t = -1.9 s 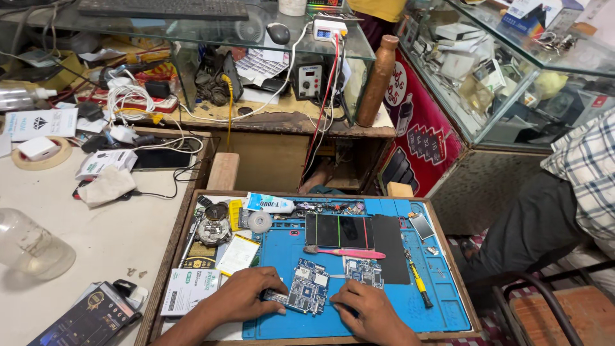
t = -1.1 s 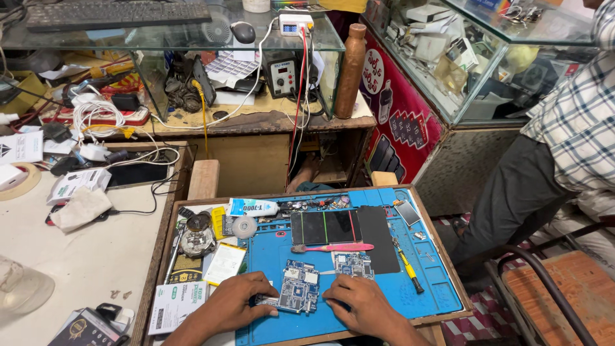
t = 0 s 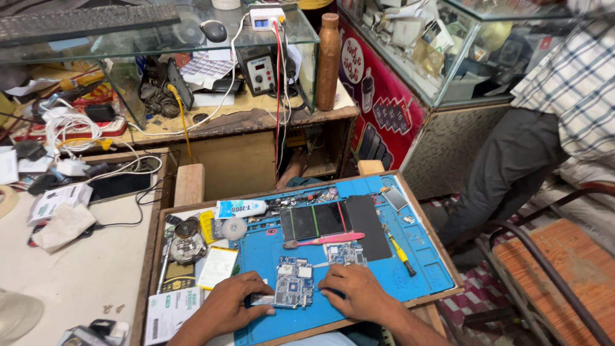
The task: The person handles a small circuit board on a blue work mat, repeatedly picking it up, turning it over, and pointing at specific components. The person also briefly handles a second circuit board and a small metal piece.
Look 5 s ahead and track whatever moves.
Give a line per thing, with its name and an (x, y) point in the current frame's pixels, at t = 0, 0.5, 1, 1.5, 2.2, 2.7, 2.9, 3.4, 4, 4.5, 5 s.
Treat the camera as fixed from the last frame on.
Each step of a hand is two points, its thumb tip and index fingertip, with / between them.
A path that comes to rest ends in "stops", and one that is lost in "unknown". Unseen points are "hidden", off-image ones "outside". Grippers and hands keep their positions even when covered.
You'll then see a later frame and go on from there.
right hand: (326, 295)/(324, 290) (330, 291)/(329, 285) (327, 292)/(327, 285) (336, 293)/(331, 288) (334, 301)/(333, 296) (332, 297)/(329, 291) (333, 297)/(329, 292) (335, 297)/(324, 292) (332, 301)/(325, 294) (329, 293)/(325, 287) (375, 238)/(376, 234)

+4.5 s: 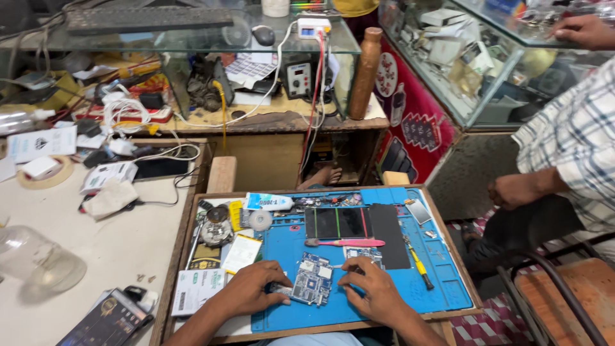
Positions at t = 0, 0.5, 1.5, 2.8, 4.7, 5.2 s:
left hand: (289, 304)/(289, 288) (291, 297)/(294, 280) (291, 291)/(292, 282) (290, 311)/(291, 288) (289, 303)/(288, 289) (293, 302)/(292, 285)
right hand: (348, 291)/(345, 284) (400, 245)/(402, 241) (346, 278)/(348, 273) (348, 285)/(346, 280) unknown

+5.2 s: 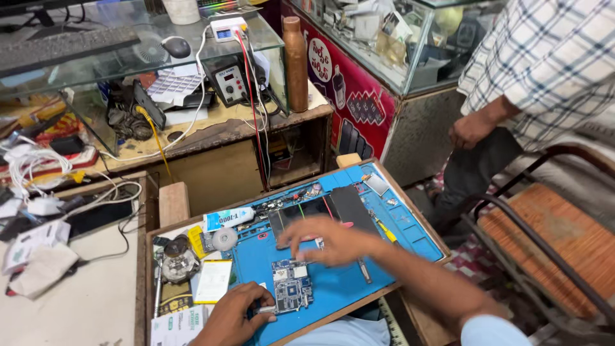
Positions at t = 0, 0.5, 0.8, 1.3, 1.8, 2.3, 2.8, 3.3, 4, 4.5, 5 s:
right hand: (298, 256)/(297, 251) (305, 281)/(303, 275) (305, 281)/(304, 274) (313, 263)/(310, 259) (496, 48)/(497, 43) (341, 23)/(340, 9) (341, 15)/(344, 14) (316, 253)/(316, 249) (311, 276)/(310, 271) (311, 279)/(310, 274) (307, 279)/(306, 273)

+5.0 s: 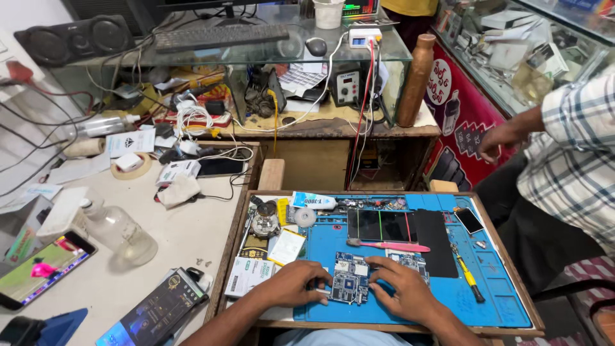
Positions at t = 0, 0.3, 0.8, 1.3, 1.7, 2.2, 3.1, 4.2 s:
right hand: (374, 288)/(374, 282) (377, 288)/(377, 281) (380, 292)/(380, 285) (379, 290)/(380, 285) (379, 290)/(380, 284) (379, 290)/(380, 285) (388, 276)/(389, 270) (539, 138)/(540, 136)

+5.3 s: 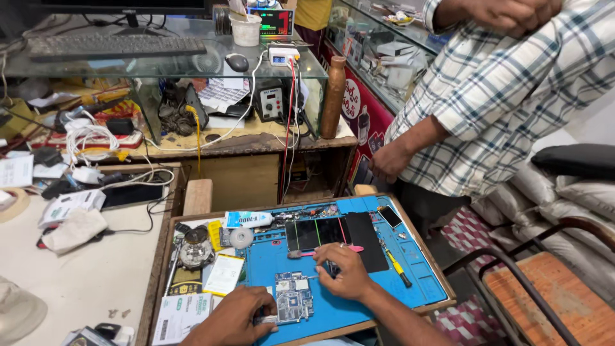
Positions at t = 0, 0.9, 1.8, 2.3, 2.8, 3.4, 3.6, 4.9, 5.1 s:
left hand: (273, 336)/(272, 315) (277, 339)/(270, 323) (277, 336)/(269, 320) (274, 337)/(270, 315) (274, 333)/(275, 299) (277, 333)/(276, 303) (277, 336)/(278, 304) (278, 335)/(278, 279) (275, 335)/(277, 287)
right hand: (320, 268)/(321, 263) (314, 282)/(315, 277) (318, 269)/(318, 265) (371, 100)/(372, 103) (313, 255)/(313, 249) (319, 299)/(317, 291) (317, 300)/(314, 292) (325, 310)/(315, 303) (324, 311)/(315, 305)

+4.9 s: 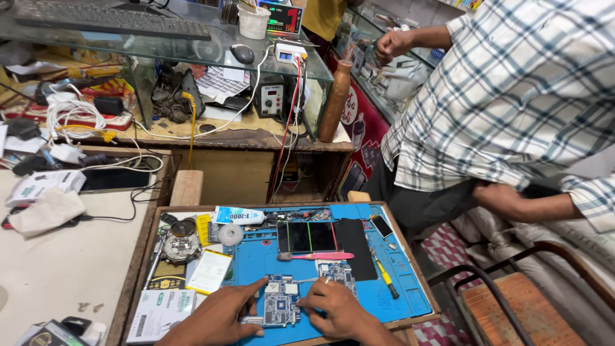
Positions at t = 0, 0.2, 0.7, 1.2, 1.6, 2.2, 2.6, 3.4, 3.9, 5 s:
left hand: (260, 337)/(265, 278) (257, 337)/(263, 286) (257, 335)/(262, 291) (258, 334)/(266, 290) (257, 334)/(264, 289) (256, 331)/(263, 289) (256, 336)/(261, 292) stops
right hand: (310, 313)/(301, 305) (309, 314)/(301, 307) (310, 317)/(299, 309) (311, 319)/(300, 312) (307, 320)/(299, 312) (307, 326)/(298, 321) (307, 315)/(300, 309) (308, 318)/(299, 311) (308, 310)/(302, 303) (306, 316)/(301, 310)

